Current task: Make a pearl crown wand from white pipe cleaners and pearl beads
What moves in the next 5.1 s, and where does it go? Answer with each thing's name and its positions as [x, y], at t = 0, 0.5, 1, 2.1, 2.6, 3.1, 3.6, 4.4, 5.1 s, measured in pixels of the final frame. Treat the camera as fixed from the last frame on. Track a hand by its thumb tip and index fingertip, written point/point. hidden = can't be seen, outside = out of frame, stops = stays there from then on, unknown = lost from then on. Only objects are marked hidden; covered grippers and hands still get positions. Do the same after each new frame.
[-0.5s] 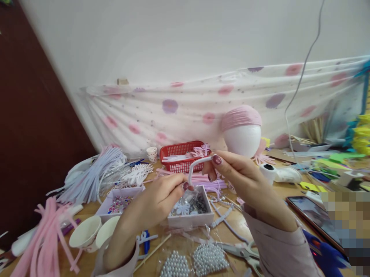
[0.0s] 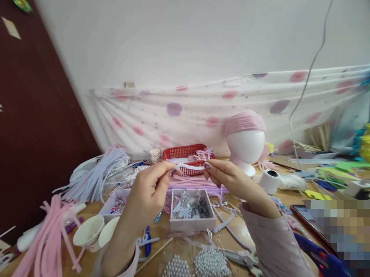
white pipe cleaner: [190, 167] [187, 183] [183, 168] [169, 177] [189, 171] [193, 171] [186, 184] [185, 179] [192, 182]
left hand: [171, 170]/[180, 174] [170, 175]/[182, 178] [165, 173]/[176, 176] [154, 168]/[165, 165] [166, 191]/[181, 192] [175, 184]/[178, 194] [169, 182]/[178, 188] [166, 181]/[181, 180] [171, 192]/[180, 201]
right hand: [205, 163]/[209, 178] [197, 201]/[207, 220] [196, 168]/[202, 182] [181, 201]/[186, 214] [203, 158]/[211, 173] [204, 155]/[208, 171] [192, 197]/[202, 215] [193, 183]/[200, 200] [205, 162]/[213, 176]

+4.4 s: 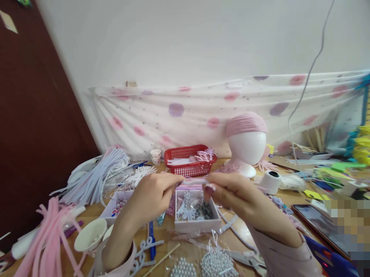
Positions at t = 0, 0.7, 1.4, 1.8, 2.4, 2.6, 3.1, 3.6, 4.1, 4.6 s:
white pipe cleaner: [194, 182] [202, 185] [192, 184] [194, 176] [199, 177] [200, 180] [190, 176] [192, 182] [186, 185] [196, 175]
left hand: [174, 183]/[189, 182] [181, 195]/[190, 204] [173, 179]/[184, 182] [176, 185]/[187, 189] [172, 186]/[191, 184] [177, 191]/[196, 192] [166, 178]/[182, 173] [180, 185]/[188, 188] [172, 174]/[180, 179] [185, 184]/[193, 189]
right hand: [205, 186]/[213, 203] [215, 164]/[222, 178] [203, 191]/[209, 208] [203, 166]/[207, 176] [212, 174]/[213, 185] [210, 165]/[214, 174] [203, 185]/[204, 195] [200, 177]/[200, 187] [197, 204]/[204, 220] [199, 170]/[198, 178]

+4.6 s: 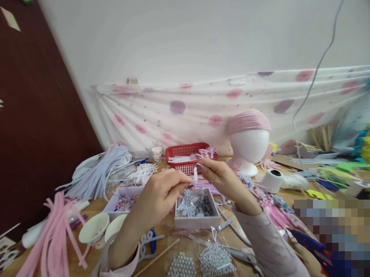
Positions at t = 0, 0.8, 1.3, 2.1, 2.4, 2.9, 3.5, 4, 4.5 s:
white pipe cleaner: [195, 173] [191, 169] [199, 181] [199, 182] [182, 166] [199, 195] [180, 176] [183, 171] [198, 194]
left hand: [184, 181]/[192, 186] [175, 176]/[184, 172] [180, 189]/[193, 193] [180, 190]/[187, 198] [169, 168]/[171, 171] [179, 203]/[191, 213] [169, 169]/[178, 168] [170, 174]/[175, 177] [178, 201]/[189, 209]
right hand: [198, 167]/[198, 175] [203, 168]/[206, 177] [211, 167]/[215, 181] [209, 163]/[216, 180] [192, 168]/[194, 183] [203, 171]/[214, 192] [182, 189]/[197, 206] [193, 166]/[205, 186] [202, 167]/[217, 189]

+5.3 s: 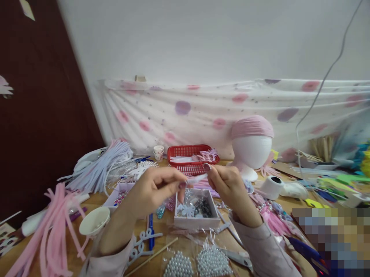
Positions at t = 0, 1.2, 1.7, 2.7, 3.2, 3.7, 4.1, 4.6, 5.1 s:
white pipe cleaner: [197, 178] [204, 191] [196, 169] [189, 176] [193, 166] [199, 174] [198, 184] [200, 168] [195, 194]
left hand: [184, 182]/[189, 189] [187, 195]/[193, 202] [186, 170]/[194, 174] [185, 177]/[189, 186] [186, 167]/[189, 177] [195, 176]/[194, 188] [184, 191]/[187, 201] [196, 171]/[200, 181] [177, 198]/[180, 211]
right hand: [207, 166]/[217, 188] [207, 170]/[222, 192] [206, 166]/[215, 187] [194, 176]/[206, 196] [201, 169]/[205, 192] [205, 163]/[211, 190] [202, 176]/[224, 194] [208, 163]/[210, 190] [197, 188]/[221, 202]

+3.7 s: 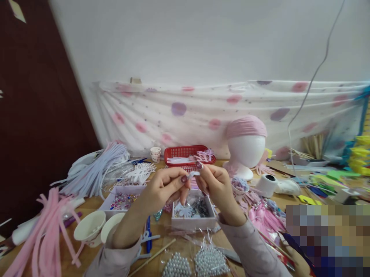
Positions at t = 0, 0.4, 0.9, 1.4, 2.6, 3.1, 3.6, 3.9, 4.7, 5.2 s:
white pipe cleaner: [194, 174] [194, 184] [195, 168] [191, 194] [192, 173] [179, 198] [201, 189] [189, 205] [201, 191] [199, 185]
left hand: [190, 176]/[189, 189] [180, 192]/[183, 201] [191, 171]/[195, 181] [173, 198]/[177, 211] [173, 177]/[188, 170] [183, 178]/[190, 193] [201, 193]/[199, 208] [198, 190]/[206, 200] [202, 193]/[199, 198] [189, 185]/[192, 200]
right hand: [200, 164]/[206, 190] [197, 176]/[219, 193] [203, 163]/[204, 189] [192, 188]/[216, 201] [199, 178]/[197, 188] [203, 173]/[210, 191] [206, 171]/[214, 193] [204, 171]/[213, 191] [203, 180]/[213, 194] [206, 183]/[202, 188]

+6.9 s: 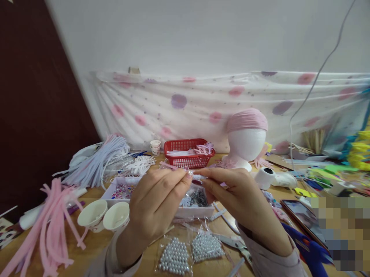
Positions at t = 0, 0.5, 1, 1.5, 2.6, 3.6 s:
white pipe cleaner: [196, 177] [196, 181] [193, 193] [208, 218] [206, 238] [210, 234]
blue hot glue gun: [308, 249] [308, 249] [308, 249] [308, 249] hidden [255, 270]
left hand: [181, 185]/[191, 179] [180, 184]/[191, 185] [183, 183]/[201, 171] [192, 217]/[206, 216] [197, 253]/[209, 242] [199, 248]/[209, 238]
right hand: [201, 178]/[186, 174] [200, 183]/[211, 206] [206, 188]/[199, 183] [224, 219]/[220, 223] unknown

